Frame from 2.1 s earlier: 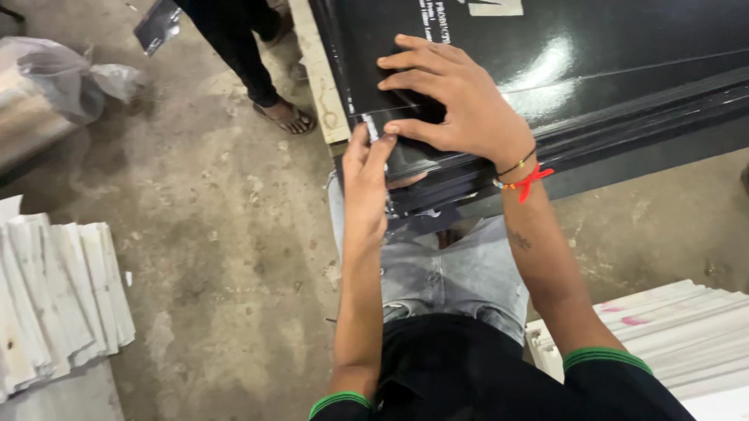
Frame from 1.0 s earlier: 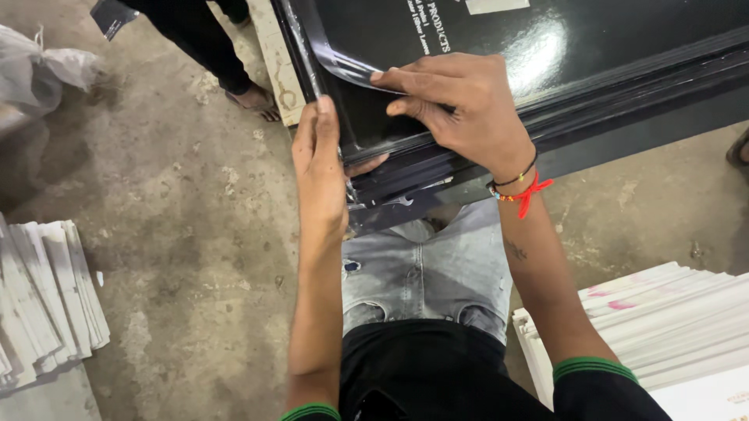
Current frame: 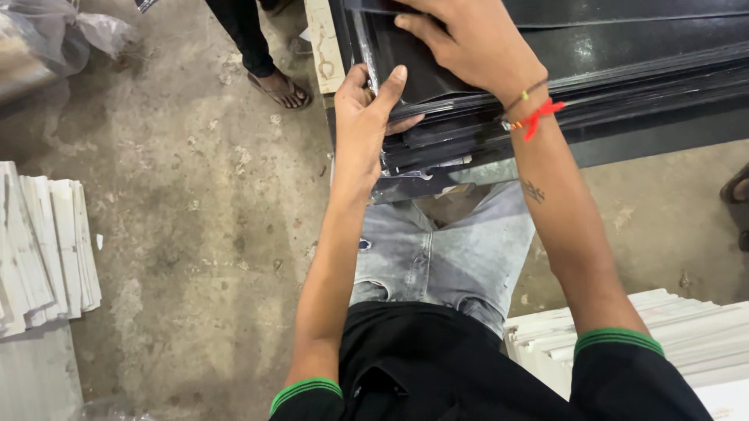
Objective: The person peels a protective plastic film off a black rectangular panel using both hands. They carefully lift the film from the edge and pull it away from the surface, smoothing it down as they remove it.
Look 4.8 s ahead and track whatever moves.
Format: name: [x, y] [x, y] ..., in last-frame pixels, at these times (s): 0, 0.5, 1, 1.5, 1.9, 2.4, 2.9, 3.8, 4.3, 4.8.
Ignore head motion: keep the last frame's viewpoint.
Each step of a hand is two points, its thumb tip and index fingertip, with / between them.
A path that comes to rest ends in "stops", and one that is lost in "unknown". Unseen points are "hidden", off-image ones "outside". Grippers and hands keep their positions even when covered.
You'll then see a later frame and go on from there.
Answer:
glossy black printed sheet: [589, 10] [566, 17] hidden hidden hidden hidden hidden hidden hidden hidden
glossy black printed sheet: [573, 53] [576, 49] [571, 45] [550, 43] [551, 35] [548, 23] [568, 22] outside hidden hidden
glossy black printed sheet: hidden hidden hidden hidden [583, 55] [583, 55] [583, 55] outside outside outside
left hand: [401, 67]/[397, 68] [400, 59]/[402, 73] [397, 67]/[397, 73] [399, 75]/[398, 76] [389, 92]/[390, 92] [384, 92]/[385, 85] [388, 95]/[388, 82] [328, 84]/[337, 81] [364, 88]/[367, 76] [253, 108]/[247, 85]

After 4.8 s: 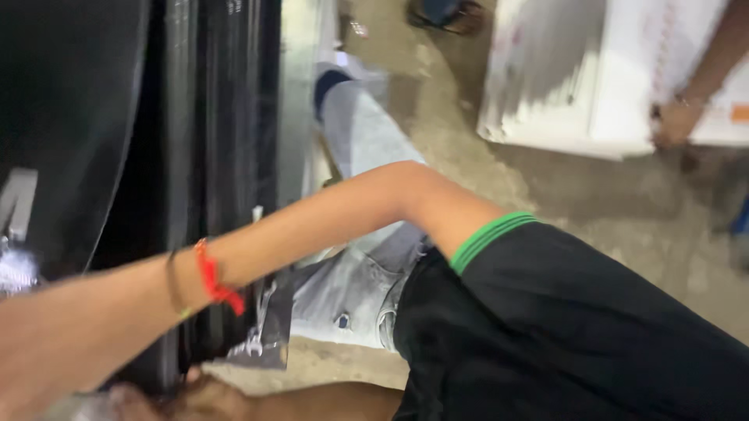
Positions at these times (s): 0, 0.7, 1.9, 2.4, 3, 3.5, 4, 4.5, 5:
glossy black printed sheet: [58, 129] [115, 114] hidden hidden hidden hidden hidden hidden hidden
glossy black printed sheet: hidden hidden [120, 183] [97, 193] [142, 174] [116, 203] [95, 215] hidden hidden
glossy black printed sheet: hidden hidden hidden hidden hidden [109, 261] [128, 231] [38, 289] [77, 235]
left hand: [139, 392]/[122, 373] [109, 349]/[105, 332] [151, 324]/[154, 310] [156, 314]/[162, 301] [165, 313]/[153, 296] [162, 301]/[164, 295] [167, 309]/[172, 306] [166, 304]/[168, 297] [166, 307]/[174, 302]
right hand: [81, 368]/[68, 359] [102, 362]/[62, 332] [151, 309]/[123, 302] [75, 288]/[25, 314] [149, 318]/[90, 292] [186, 306]/[109, 283] [154, 244]/[130, 242] [125, 287]/[95, 311] [114, 276]/[65, 300]

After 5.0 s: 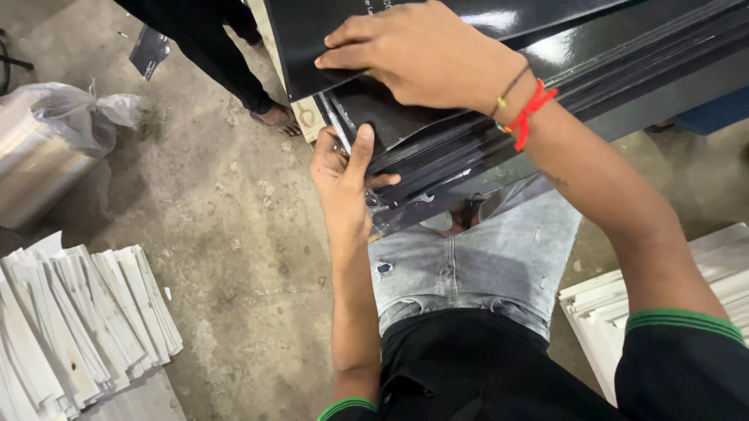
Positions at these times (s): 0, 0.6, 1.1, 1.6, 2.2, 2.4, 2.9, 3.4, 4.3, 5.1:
glossy black printed sheet: [468, 18] [454, 5] outside outside hidden hidden hidden hidden hidden hidden
glossy black printed sheet: [538, 56] [538, 50] [532, 48] [527, 40] [524, 28] [536, 11] [471, 21] [484, 11] hidden hidden
glossy black printed sheet: hidden hidden hidden hidden [405, 77] [405, 77] [405, 77] [529, 40] [464, 3] [447, 20]
left hand: [366, 129]/[363, 132] [358, 133]/[356, 126] [356, 137]/[355, 125] [356, 136]/[356, 123] [363, 133]/[362, 131] [360, 135]/[362, 134] [366, 131]/[367, 117] [360, 121]/[359, 125] [358, 124]/[355, 127] [353, 131]/[342, 128]
right hand: [370, 75]/[327, 61] [424, 139]/[402, 94] [423, 107]/[423, 81] [432, 120]/[426, 87] [455, 49]/[455, 37] [482, 28]/[475, 3] [392, 100]/[388, 55] [401, 132]/[386, 62] [449, 16]/outside unknown

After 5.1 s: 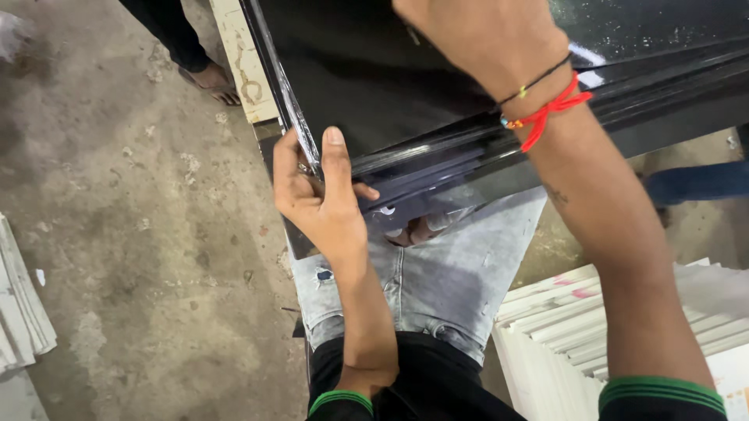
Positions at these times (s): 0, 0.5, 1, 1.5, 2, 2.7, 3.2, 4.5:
glossy black printed sheet: [502, 33] [484, 42] [466, 42] [463, 32] hidden hidden hidden hidden
glossy black printed sheet: [392, 88] [392, 88] [444, 112] [457, 84] [599, 41] [491, 21] hidden hidden
glossy black printed sheet: hidden hidden hidden hidden [410, 97] [410, 97] [453, 86] [530, 15]
left hand: [332, 133]/[316, 126] [333, 132]/[329, 129] [333, 129]/[327, 131] [339, 136]/[324, 126] [344, 137]/[332, 110] [339, 130]/[336, 122] [337, 121]/[334, 127] [346, 124]/[345, 138]

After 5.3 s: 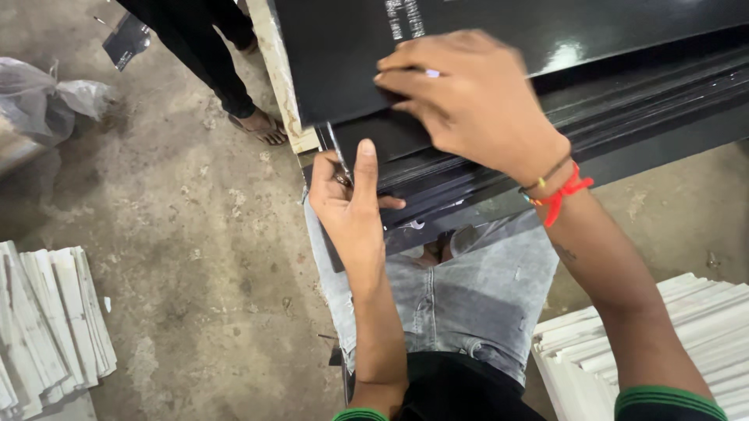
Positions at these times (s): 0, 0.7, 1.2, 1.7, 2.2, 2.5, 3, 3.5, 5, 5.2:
glossy black printed sheet: [503, 29] [477, 30] [470, 28] hidden hidden hidden hidden hidden hidden hidden
glossy black printed sheet: [562, 88] [521, 81] [523, 75] [517, 67] [520, 51] [560, 28] [492, 44] [498, 43] hidden hidden
glossy black printed sheet: hidden hidden hidden hidden hidden [443, 78] [443, 78] [443, 78] hidden [579, 33]
left hand: [363, 143]/[361, 160] [366, 160]/[363, 146] [374, 163]/[362, 146] [379, 154]/[366, 145] [367, 156]/[360, 148] [366, 157]/[362, 149] [374, 155]/[367, 150] [339, 138]/[357, 143] [355, 154]/[323, 115] [362, 151]/[343, 119]
right hand: [408, 96]/[393, 70] [411, 156]/[399, 112] [406, 167]/[394, 105] [409, 160]/[397, 111] [425, 109]/[430, 92] [581, 8]/[589, 9] [381, 113]/[366, 97] [407, 68]/[396, 57] unknown

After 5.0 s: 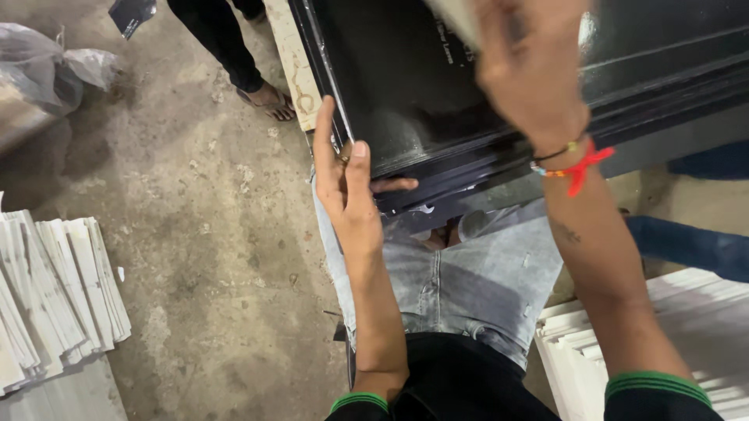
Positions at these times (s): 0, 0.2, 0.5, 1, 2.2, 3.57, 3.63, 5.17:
glossy black printed sheet: hidden [617, 15] [522, 20] [506, 23] hidden hidden hidden hidden
glossy black printed sheet: [410, 82] [410, 82] [410, 82] [532, 71] [602, 25] [497, 29] [497, 29] hidden
glossy black printed sheet: hidden hidden hidden hidden [452, 74] [511, 81] [510, 78] hidden
left hand: [363, 144]/[330, 100] [370, 140]/[350, 105] [370, 136]/[363, 122] [377, 126]/[366, 131] [370, 141]/[376, 128] [357, 142]/[372, 139] [361, 144]/[376, 134] [360, 133]/[371, 143]

